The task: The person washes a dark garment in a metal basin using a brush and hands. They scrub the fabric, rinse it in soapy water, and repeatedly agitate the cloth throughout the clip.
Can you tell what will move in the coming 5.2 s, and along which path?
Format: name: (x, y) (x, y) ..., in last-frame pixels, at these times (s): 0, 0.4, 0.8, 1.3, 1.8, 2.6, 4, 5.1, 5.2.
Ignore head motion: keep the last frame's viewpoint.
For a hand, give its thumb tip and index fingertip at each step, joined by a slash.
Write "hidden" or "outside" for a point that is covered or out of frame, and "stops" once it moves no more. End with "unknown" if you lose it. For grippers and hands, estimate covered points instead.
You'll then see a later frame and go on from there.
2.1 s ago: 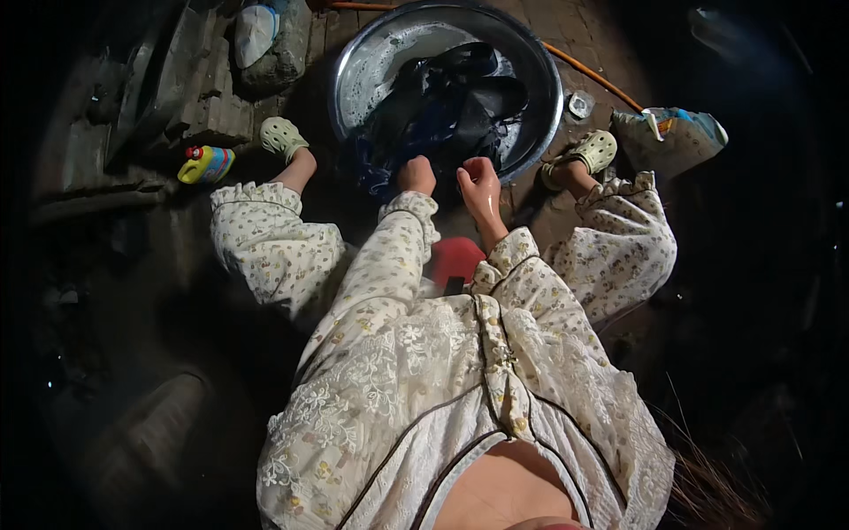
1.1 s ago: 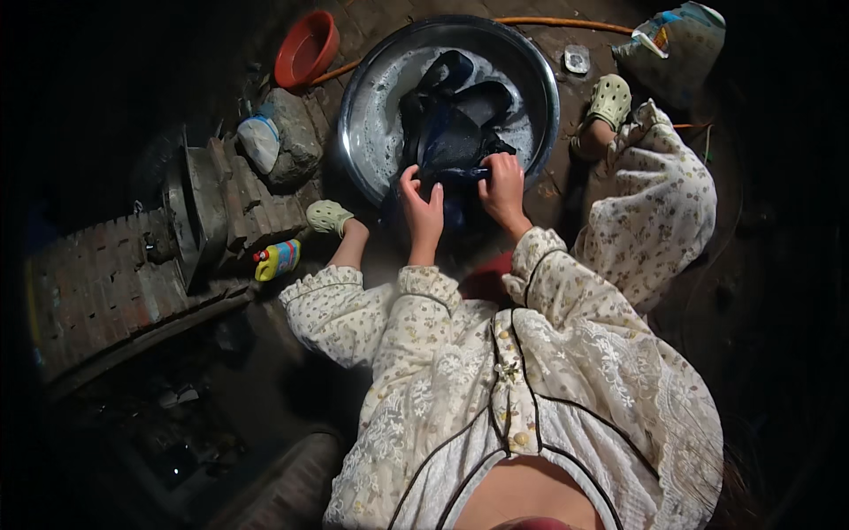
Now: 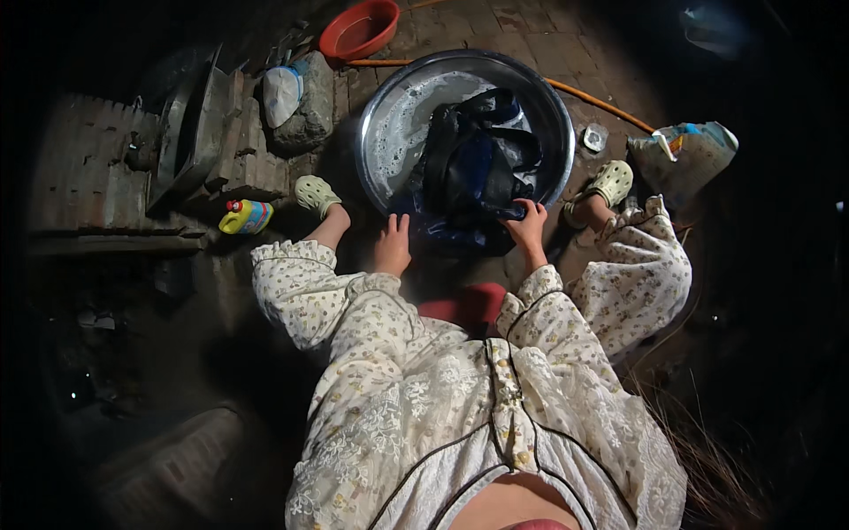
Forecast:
dark navy garment: (464, 172) (480, 145) (444, 107) (445, 76) (463, 94) (484, 172) (492, 172) (496, 131) (503, 135)
pink scrub brush: hidden hidden (428, 209) (428, 209) (428, 209) hidden (454, 145) (515, 164) (519, 162)
left hand: (401, 246)/(407, 218) (394, 163)/(401, 157) (349, 90)/(361, 72) (314, 33)/(331, 19) (370, 99)/(381, 80) (432, 243)/(434, 242) (442, 160)/(441, 161) (459, 85)/(453, 90) (468, 143)/(449, 121)
right hand: (500, 219)/(517, 202) (522, 144)/(534, 150) (506, 63)/(516, 69) outside (536, 45)/(538, 47) (556, 227)/(556, 216) (470, 180)/(474, 189) (511, 173)/(505, 189) (516, 170)/(513, 183)

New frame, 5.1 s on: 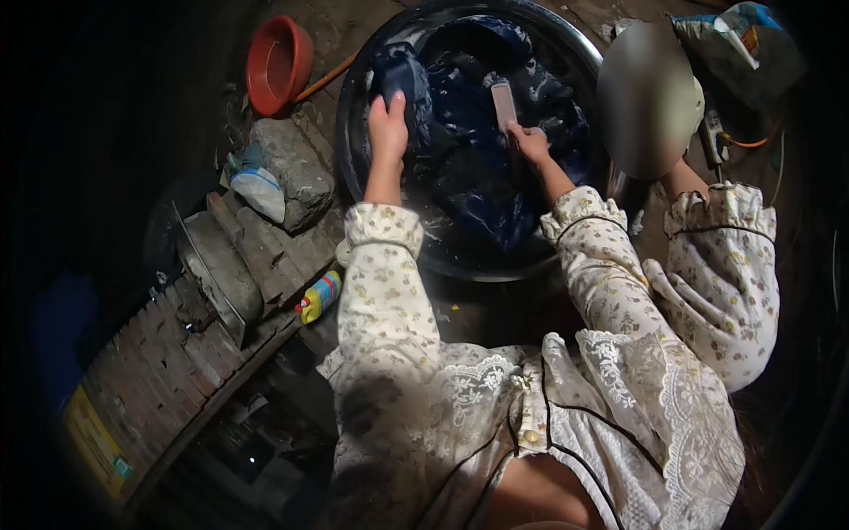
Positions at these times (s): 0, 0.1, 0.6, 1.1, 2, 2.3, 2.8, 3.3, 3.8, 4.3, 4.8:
dark navy garment: (471, 132) (481, 133) (485, 126) (480, 129) (464, 127) (458, 126) (469, 112) (457, 126) (468, 128) (447, 119) (442, 124)
pink scrub brush: (507, 114) (510, 112) (573, 86) (533, 138) (525, 139) (533, 138) (524, 151) (511, 149) (505, 144) (499, 140) (503, 148)
left hand: (399, 93)/(397, 95) (450, 149)/(416, 132) (553, 214)/(500, 168) (516, 197)/(500, 169) (513, 200)/(501, 187) (463, 166)/(442, 131) (478, 148)/(461, 118) (463, 167)/(444, 130) (446, 186)/(442, 182) (460, 173)/(440, 164) (499, 161)/(491, 162)
right hand: (508, 122)/(510, 137) (511, 119)/(514, 129) (566, 114)/(573, 102) (545, 173)/(549, 129) (505, 183)/(536, 147) (526, 185)/(535, 166) (518, 190)/(542, 163) (519, 186)/(520, 164) (522, 192)/(529, 176) (503, 187)/(514, 177) (507, 175)/(514, 170)

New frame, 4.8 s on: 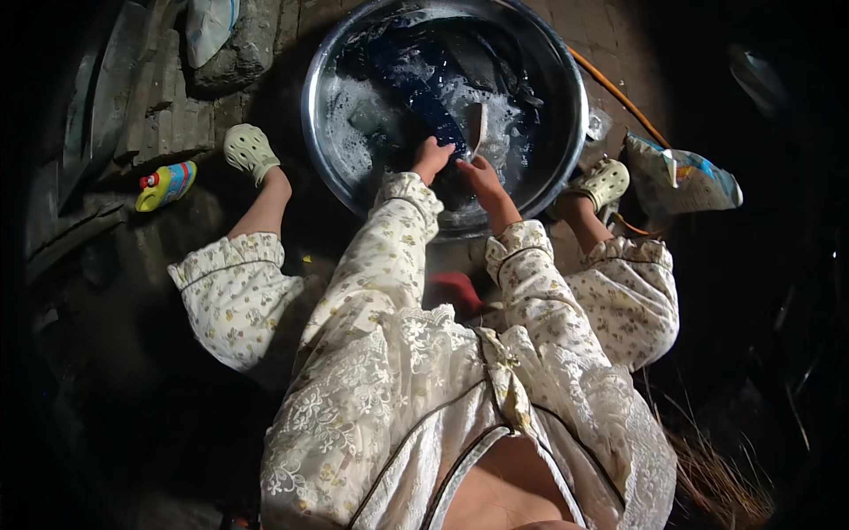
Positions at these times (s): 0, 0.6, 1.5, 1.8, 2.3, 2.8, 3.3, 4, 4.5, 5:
dark navy garment: (444, 86) (443, 96) (447, 118) (446, 115) (441, 106) (426, 113) (451, 122) (424, 118) (427, 120) (438, 123)
pink scrub brush: (476, 135) (476, 161) (474, 178) (465, 178) (479, 166) (563, 90) (463, 182) (486, 154) (553, 123) (585, 131)
left hand: (454, 146)/(441, 145) (422, 95)/(401, 90) (447, 229)/(446, 225) (416, 174)/(408, 166) (355, 108)/(347, 109) (328, 82)/(323, 84) (409, 171)/(429, 169) (386, 199)/(382, 192) (384, 215)/(386, 215) (386, 232)/(386, 230)
right hand: (458, 160)/(461, 161) (462, 176)/(462, 176) (451, 200)/(457, 203) (442, 207)/(458, 201) (453, 197)/(463, 191) (527, 124)/(533, 123) (445, 219)/(449, 213) (469, 188)/(478, 166) (538, 152)/(546, 137) (578, 137)/(577, 134)

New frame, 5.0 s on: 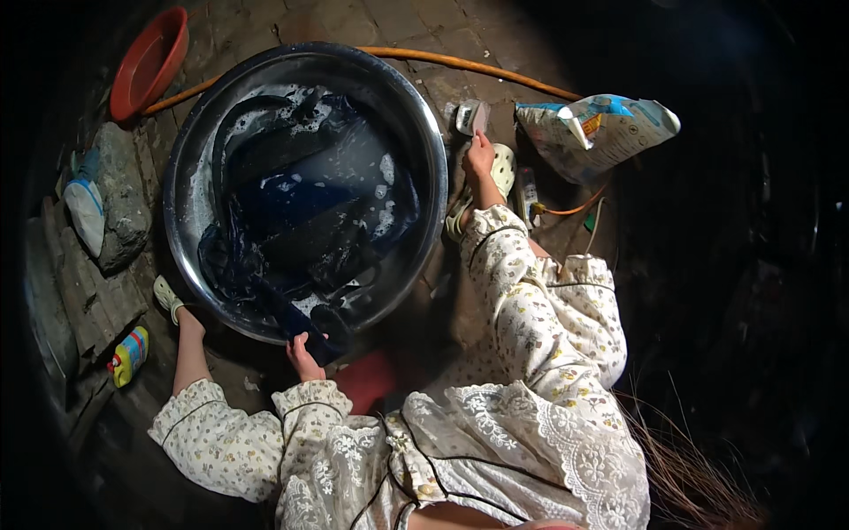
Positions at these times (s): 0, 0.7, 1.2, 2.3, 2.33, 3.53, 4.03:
pink scrub brush: (479, 125) (481, 123) (468, 144) (459, 149) (458, 150) (468, 151) (322, 313)
left hand: (300, 334)/(303, 330) (302, 339)/(304, 335) (303, 339)/(306, 337) (306, 337)/(306, 331) (305, 336)/(306, 330) (308, 313)/(313, 310) (365, 313)/(358, 298)
right hand: (473, 137)/(473, 131) (475, 130)/(477, 122) (458, 154)/(463, 150) (457, 164)/(456, 162) (456, 165)/(456, 165) (479, 170)/(487, 198) (346, 320)/(332, 311)

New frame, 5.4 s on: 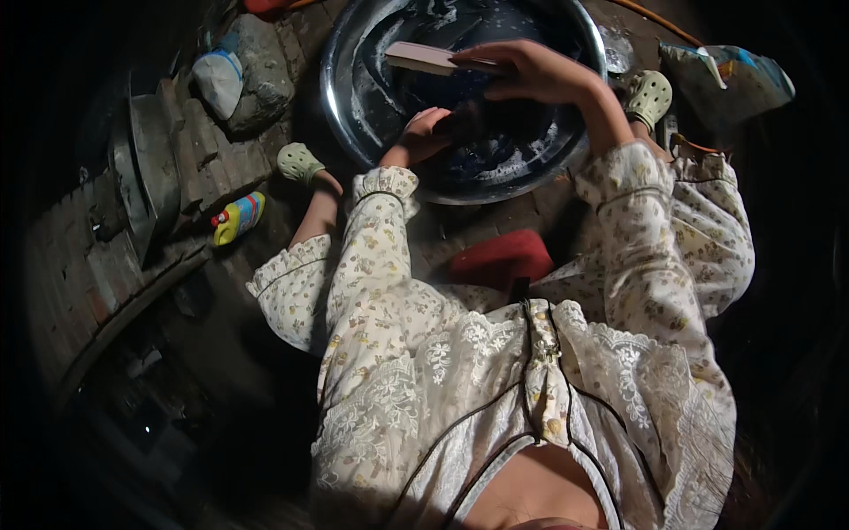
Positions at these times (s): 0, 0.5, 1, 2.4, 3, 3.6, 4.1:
dark navy garment: (467, 95) (479, 82) (475, 89) (504, 74) (471, 96) (457, 116) (453, 123)
pink scrub brush: (438, 60) (495, 80) (478, 130) (491, 112) (444, 143) (487, 103) (462, 141)
left hand: (449, 134)/(456, 110) (455, 143)/(456, 141) (460, 148)/(463, 151) (484, 152)/(485, 153) (422, 167)/(421, 169) (430, 206)/(422, 202) (430, 223)/(425, 221)
right hand: (492, 83)/(464, 53) (520, 106)/(511, 85) (447, 196)/(451, 189) (537, 125)/(528, 107) (487, 171)/(476, 151) (495, 130)/(488, 120) (490, 155)/(483, 143)

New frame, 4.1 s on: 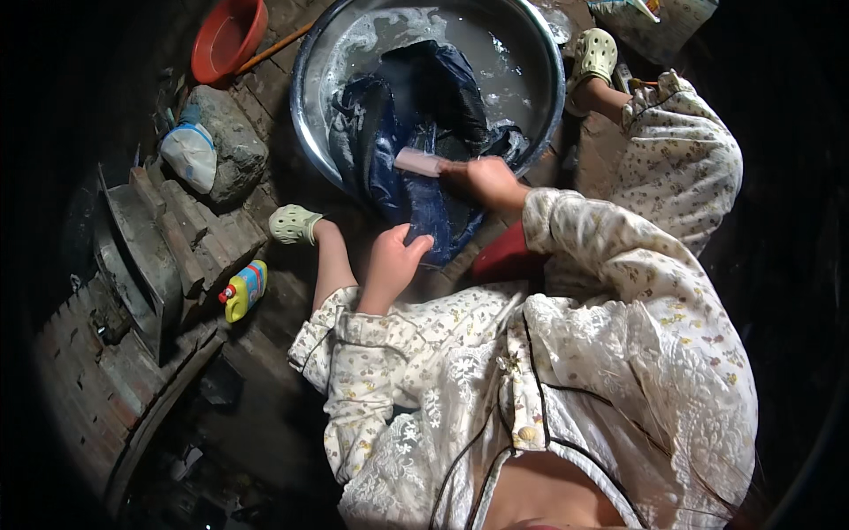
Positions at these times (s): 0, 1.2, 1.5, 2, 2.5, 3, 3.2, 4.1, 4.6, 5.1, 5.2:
dark navy garment: (418, 146) (418, 150) (414, 148) (417, 127) (415, 131) (417, 118) (421, 111) (421, 112) (417, 118) (420, 118) (426, 116)
pink scrub brush: (427, 164) (439, 139) (442, 144) (429, 204) (427, 231) (432, 196) (434, 180) (430, 178) (426, 209) (441, 192) (451, 182)
left hand: (430, 242)/(423, 244) (402, 227)/(406, 231) (397, 217)/(398, 217) (403, 186)/(402, 183) (408, 219)/(413, 218) (421, 211)/(415, 197) (431, 208)/(423, 191) (424, 212)/(424, 202) (422, 212)/(402, 203) (436, 206)/(422, 203) (443, 200)/(433, 198)
right hand: (457, 167)/(446, 160) (456, 157)/(448, 152) (461, 162)/(452, 155) (466, 215)/(456, 200) (458, 240)/(443, 227) (463, 223)/(451, 208) (460, 211)/(449, 197) (453, 207)/(442, 190) (457, 222)/(447, 207) (467, 207)/(458, 193) (469, 198)/(460, 183)

